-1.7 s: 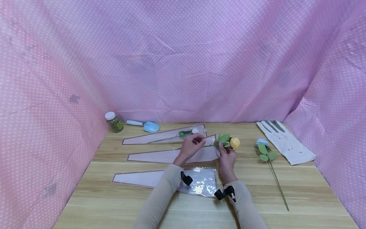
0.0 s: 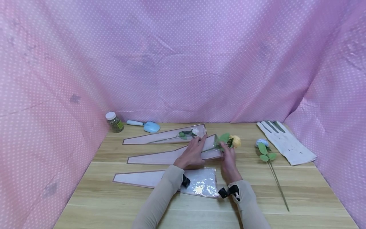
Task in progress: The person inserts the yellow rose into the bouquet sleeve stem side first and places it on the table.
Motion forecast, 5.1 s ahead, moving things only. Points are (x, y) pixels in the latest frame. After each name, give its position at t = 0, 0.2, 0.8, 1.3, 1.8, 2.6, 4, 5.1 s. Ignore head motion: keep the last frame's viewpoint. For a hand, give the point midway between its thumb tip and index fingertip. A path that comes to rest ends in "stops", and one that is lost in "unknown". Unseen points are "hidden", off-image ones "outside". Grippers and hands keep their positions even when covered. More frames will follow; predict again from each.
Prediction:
yellow rose: (225, 142) (226, 142) (224, 142) (222, 143) (223, 143) (218, 142) (210, 148) (208, 149)
right hand: (223, 140) (229, 138) (231, 138) (229, 139) (234, 138) (231, 138) (223, 145) (220, 150)

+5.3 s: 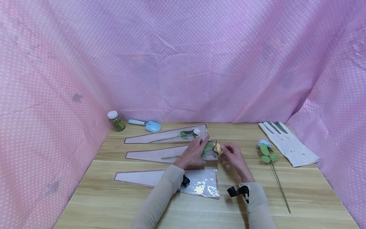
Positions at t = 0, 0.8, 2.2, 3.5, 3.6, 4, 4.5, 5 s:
yellow rose: (208, 149) (204, 149) (197, 151) (192, 150) stops
left hand: (206, 150) (205, 150) (198, 151) (178, 152) (178, 152) (176, 152) (184, 163) (196, 174)
right hand: (222, 149) (216, 148) (210, 158) (211, 156) (211, 156) (212, 155) (217, 163) (216, 173)

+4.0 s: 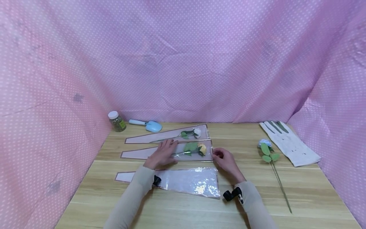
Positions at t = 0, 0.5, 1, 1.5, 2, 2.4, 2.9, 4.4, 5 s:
clear bouquet sleeve: (170, 180) (170, 180) (170, 180) (167, 184) stops
left hand: (177, 152) (184, 163) (197, 175) (203, 180) (203, 183) (204, 184) (205, 185) (201, 179) (203, 183)
right hand: (212, 155) (218, 163) (216, 173) (213, 186) (213, 184) (214, 178) (214, 178) (212, 176) (209, 174)

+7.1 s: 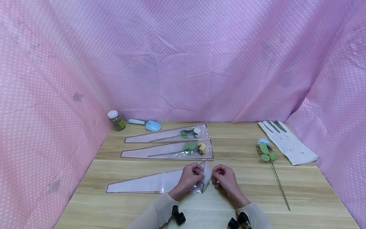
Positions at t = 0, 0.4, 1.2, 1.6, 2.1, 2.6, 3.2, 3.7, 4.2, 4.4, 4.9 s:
clear bouquet sleeve: (161, 183) (162, 179) (167, 172) (166, 175) stops
right hand: (212, 175) (211, 175) (214, 175) (214, 174) (239, 161) (270, 158) (282, 165) (277, 170) stops

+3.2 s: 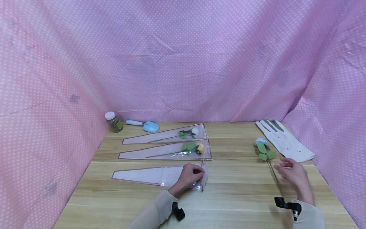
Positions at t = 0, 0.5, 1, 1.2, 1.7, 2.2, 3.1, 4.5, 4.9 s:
blue rose: (269, 162) (269, 162) (269, 162) (269, 162) (271, 163) (272, 164) (275, 167) (247, 160) (243, 159)
right hand: (280, 164) (275, 169) stops

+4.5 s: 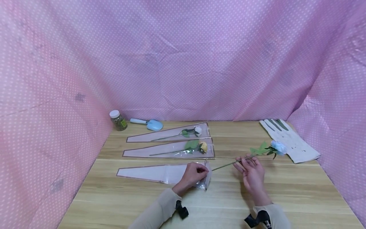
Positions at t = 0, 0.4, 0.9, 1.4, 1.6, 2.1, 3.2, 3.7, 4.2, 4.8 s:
blue rose: (250, 156) (246, 156) (245, 157) (240, 161) (237, 163) (232, 164) (226, 165) (222, 166) stops
left hand: (207, 175) (207, 174) (208, 175) (210, 172) (212, 171) (214, 170) (215, 169) stops
right hand: (245, 159) (240, 158) (238, 160) (233, 163) (231, 165) (226, 166) (228, 164) (223, 165) (231, 164) (232, 165)

